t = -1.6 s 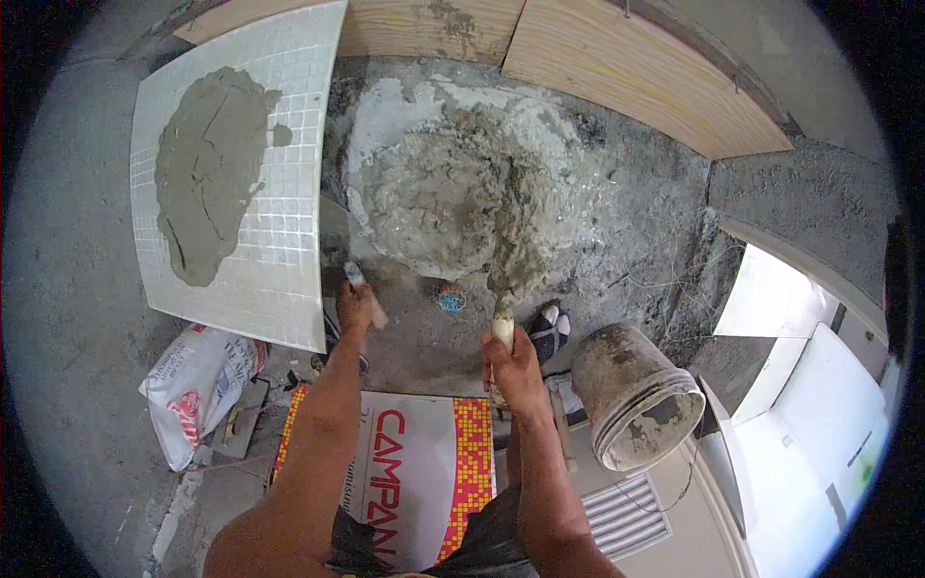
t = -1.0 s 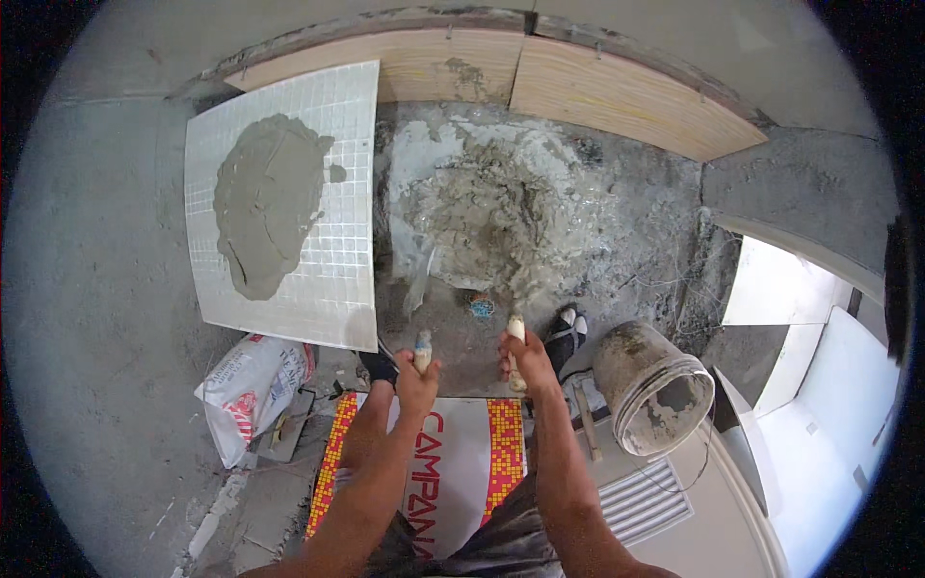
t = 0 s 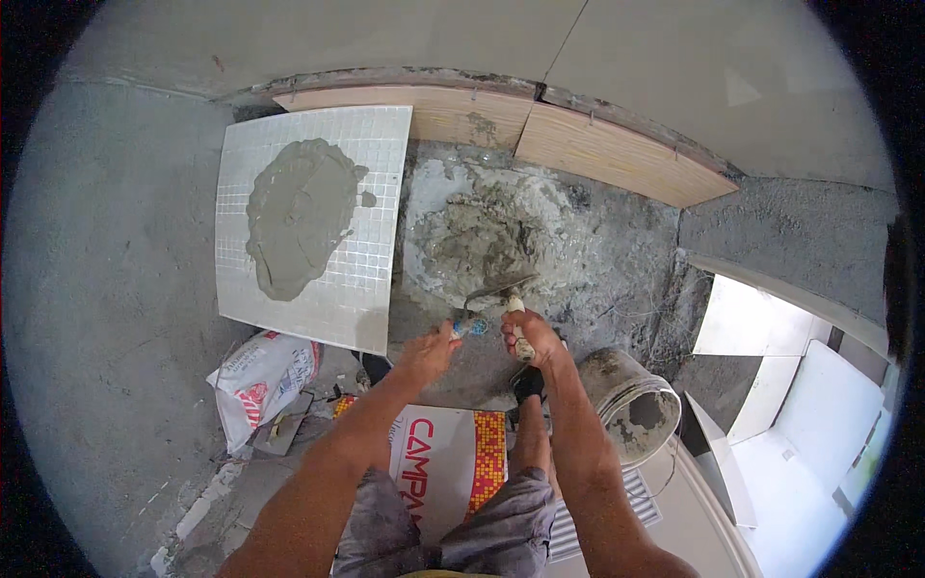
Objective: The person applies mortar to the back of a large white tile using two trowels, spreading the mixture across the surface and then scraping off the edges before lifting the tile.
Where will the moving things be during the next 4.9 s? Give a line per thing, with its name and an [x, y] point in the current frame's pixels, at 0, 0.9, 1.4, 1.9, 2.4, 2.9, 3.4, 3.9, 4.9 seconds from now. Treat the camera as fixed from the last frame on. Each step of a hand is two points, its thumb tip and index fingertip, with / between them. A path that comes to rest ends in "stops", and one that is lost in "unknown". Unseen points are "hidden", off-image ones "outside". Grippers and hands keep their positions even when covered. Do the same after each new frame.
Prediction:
trowel with blue-banded wooden handle: [468, 314] [448, 286] [441, 303] [485, 301] [460, 279] [441, 321] [426, 322] [426, 307] [427, 294]
trowel with white handle: [512, 295] [507, 323] [531, 298] [535, 303] [554, 327] [564, 299] [522, 283] [483, 283] [494, 279]
left hand: [456, 345]/[444, 331] [423, 306]/[425, 289] [436, 335]/[422, 318] [475, 335]/[461, 316] [451, 307]/[440, 290] [447, 356]/[432, 341] [436, 353]/[427, 348] [432, 343]/[430, 338] [433, 329]/[433, 328]
right hand: [506, 316]/[507, 318] [512, 362]/[525, 340] [545, 324]/[555, 311] [544, 335]/[556, 318] [550, 359]/[563, 345] [551, 319]/[565, 312] [513, 301]/[518, 301] [477, 312]/[489, 301] [485, 306]/[499, 297]

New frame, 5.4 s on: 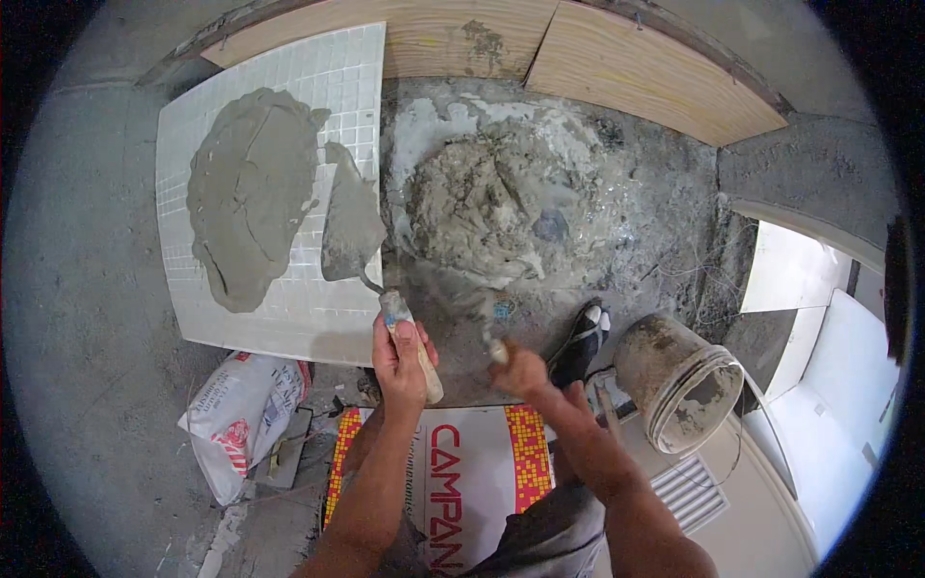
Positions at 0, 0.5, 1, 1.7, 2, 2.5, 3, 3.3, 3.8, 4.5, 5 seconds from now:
trowel with blue-banded wooden handle: [377, 286] [412, 278] [431, 267] [464, 261] [437, 270] [445, 281] [432, 308] [443, 311] [428, 322] [405, 289] [427, 279]
trowel with white handle: [487, 331] [485, 269] [543, 274] [437, 253] [466, 267] [541, 260] [551, 292] [512, 235] [585, 251] [557, 239] [557, 239]
left hand: [400, 322]/[409, 318] [432, 320]/[433, 308] [446, 308]/[448, 303] [476, 306]/[473, 304] [449, 310]/[449, 315] [459, 310]/[462, 320] [458, 321]/[455, 331] [470, 327]/[466, 332] [460, 321]/[453, 326] [418, 294]/[401, 302] [530, 349]/[518, 328]
right hand: [494, 363]/[505, 337] [488, 281]/[500, 275] [565, 278]/[549, 296] [432, 278]/[429, 272] [461, 287]/[480, 274] [546, 256]/[544, 273] [553, 300]/[541, 312] [502, 242]/[507, 253] [602, 269]/[607, 258] [580, 291]/[601, 264] [647, 356]/[649, 367]

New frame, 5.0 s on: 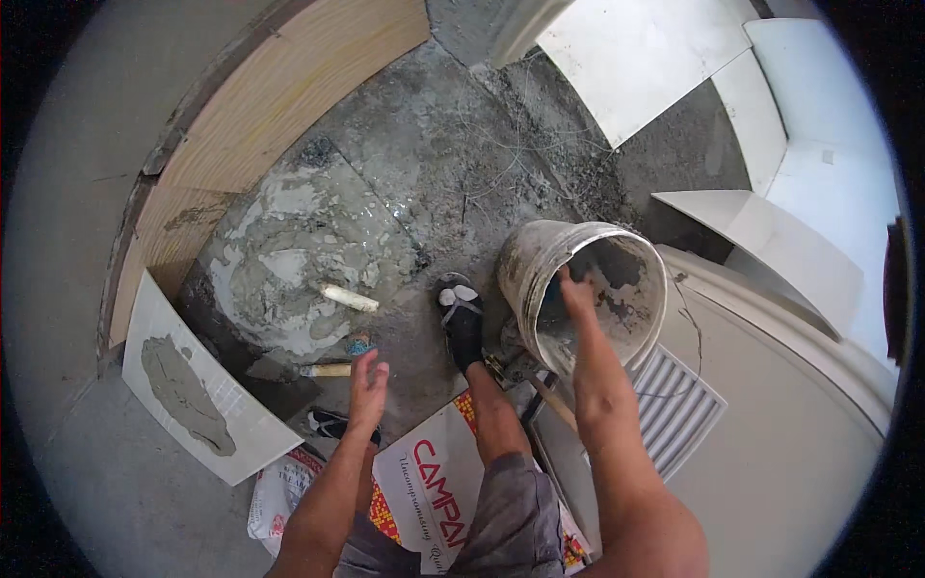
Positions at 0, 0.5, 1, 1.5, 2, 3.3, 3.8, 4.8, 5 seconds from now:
trowel with white handle: [321, 288] [321, 288] [345, 276] [365, 267] [405, 289] [372, 281] [415, 295] [335, 224] [342, 266]
blue sponge: hidden [593, 294] [348, 311] [279, 298] [277, 332] [273, 402] [272, 411] [262, 365] [269, 348]
left hand: [385, 368]/[374, 355] [436, 309]/[435, 298] [305, 266]/[331, 261] [264, 283]/[274, 278] [258, 329]/[278, 317] [248, 401]/[275, 378] [250, 408]/[273, 377] [249, 365]/[254, 334] [262, 346]/[255, 323]
right hand: [563, 268]/[587, 270] [606, 288]/[597, 284] [348, 301]/[343, 276] [369, 281]/[381, 258] [394, 318]/[400, 300] [372, 289]/[382, 267] [399, 327]/[404, 330] [350, 251]/[343, 226] [355, 301]/[349, 279]

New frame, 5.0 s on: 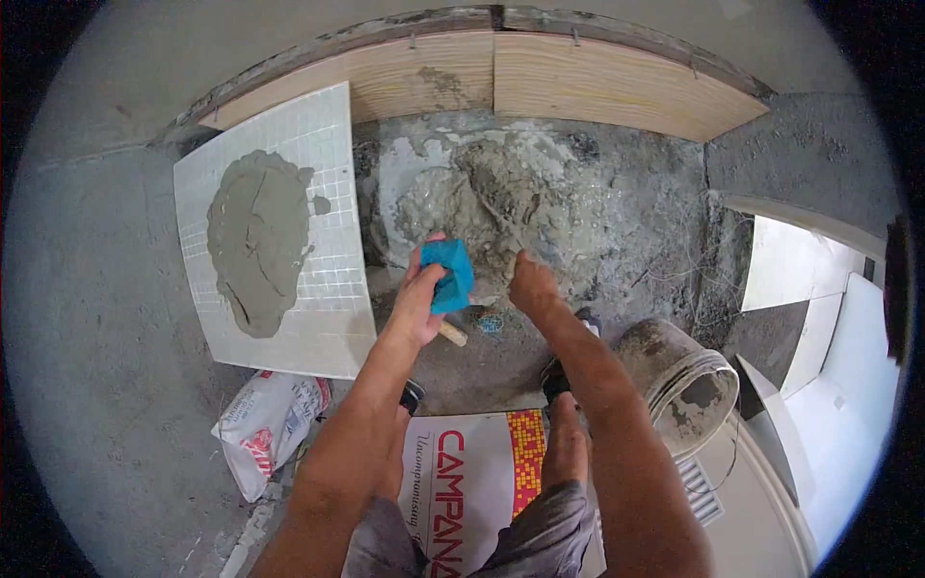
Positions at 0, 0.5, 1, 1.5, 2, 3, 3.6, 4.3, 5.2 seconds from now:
trowel with white handle: [516, 241] [597, 261] [546, 237] [556, 280] [496, 304] [551, 282] [579, 283] [519, 290] [533, 317]
blue sponge: [447, 276] [481, 240] [458, 248] [442, 247] [410, 309] [442, 337] [487, 250] [465, 248] [418, 399]
left hand: [445, 270]/[444, 238] [487, 230]/[481, 214] [461, 219]/[459, 222] [444, 227]/[441, 218] [412, 288]/[412, 277] [443, 316]/[443, 304] [493, 236]/[497, 215] [468, 233]/[483, 220] [415, 391]/[410, 363]
right hand: [519, 283]/[523, 259] [612, 292]/[616, 266] [543, 270]/[547, 260] [547, 317]/[560, 301] [510, 323]/[523, 307] [567, 299]/[578, 286] [567, 303]/[573, 299] [521, 327]/[535, 312] [536, 347]/[548, 326]

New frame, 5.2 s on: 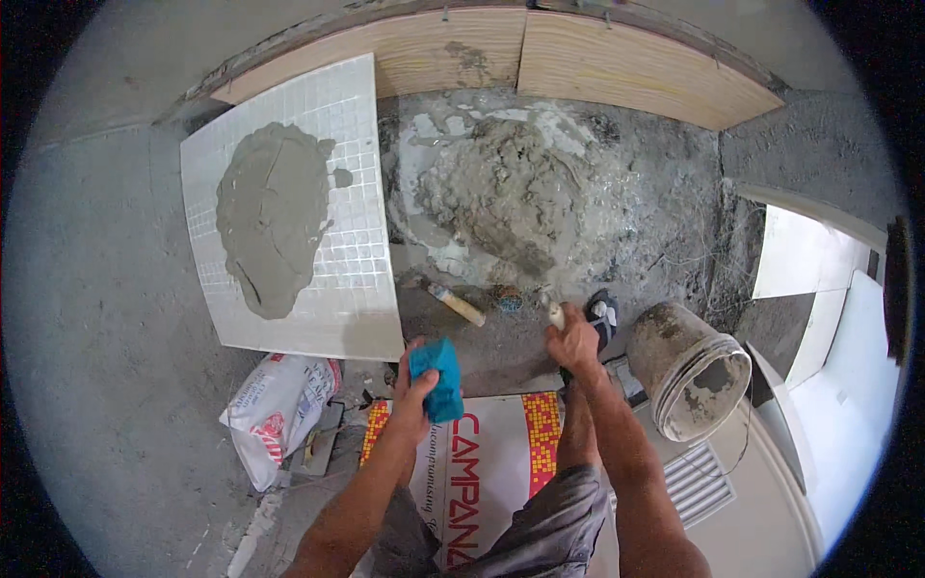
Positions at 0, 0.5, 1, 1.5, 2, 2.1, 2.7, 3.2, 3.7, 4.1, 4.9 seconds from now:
trowel with white handle: [548, 295] [506, 287] [566, 241] [574, 311] [536, 247] [522, 244] [547, 270] [552, 222] [607, 185] [558, 217] [543, 226]
blue sponge: [437, 380] [456, 412] [491, 390] [483, 358] [468, 352] [468, 350] [468, 350] [495, 344] [501, 347] [509, 343] [500, 343]
left hand: [435, 371]/[426, 343] [465, 404]/[453, 379] [491, 384]/[483, 357] [482, 351]/[480, 321] [470, 346]/[466, 316] [469, 344]/[465, 314] [470, 341]/[463, 314] [492, 336]/[484, 309] [502, 338]/[496, 308] [509, 335]/[504, 306] [499, 334]/[496, 303]
right hand: [551, 325]/[563, 304] [514, 301]/[518, 279] [568, 259]/[576, 261] [557, 333]/[559, 332] [528, 278]/[544, 258] [516, 281]/[534, 257] [561, 299]/[566, 273] [564, 239]/[566, 221] [611, 215]/[612, 200] [569, 242]/[570, 225] [540, 259]/[542, 255]

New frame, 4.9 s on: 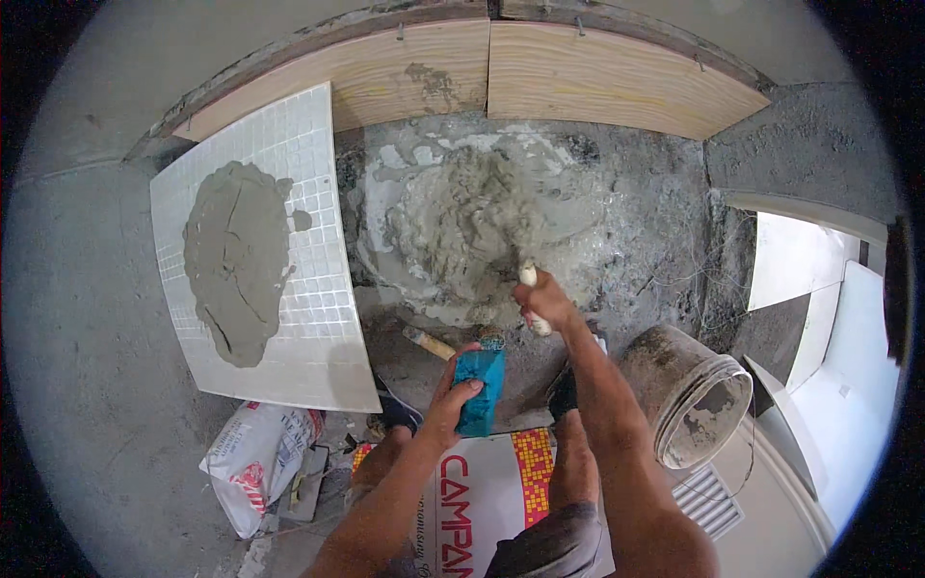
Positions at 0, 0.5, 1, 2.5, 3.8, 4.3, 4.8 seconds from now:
trowel with white handle: [522, 259] [518, 291] [512, 287] [523, 350] [507, 292] [550, 243] [437, 167]
blue sponge: [478, 392] [460, 395] [454, 399] [465, 393] [446, 386] [438, 381] [424, 372]
left hand: [477, 384]/[473, 347] [457, 389]/[457, 351] [451, 395]/[451, 353] [462, 389]/[458, 346] [445, 381]/[442, 337] [433, 380]/[427, 335] [421, 373]/[410, 332]
right hand: [520, 294]/[522, 290] [524, 329]/[536, 305] [496, 313]/[499, 316] [529, 368]/[546, 355] [513, 329]/[529, 305] [569, 268]/[565, 240] [468, 165]/[468, 158]

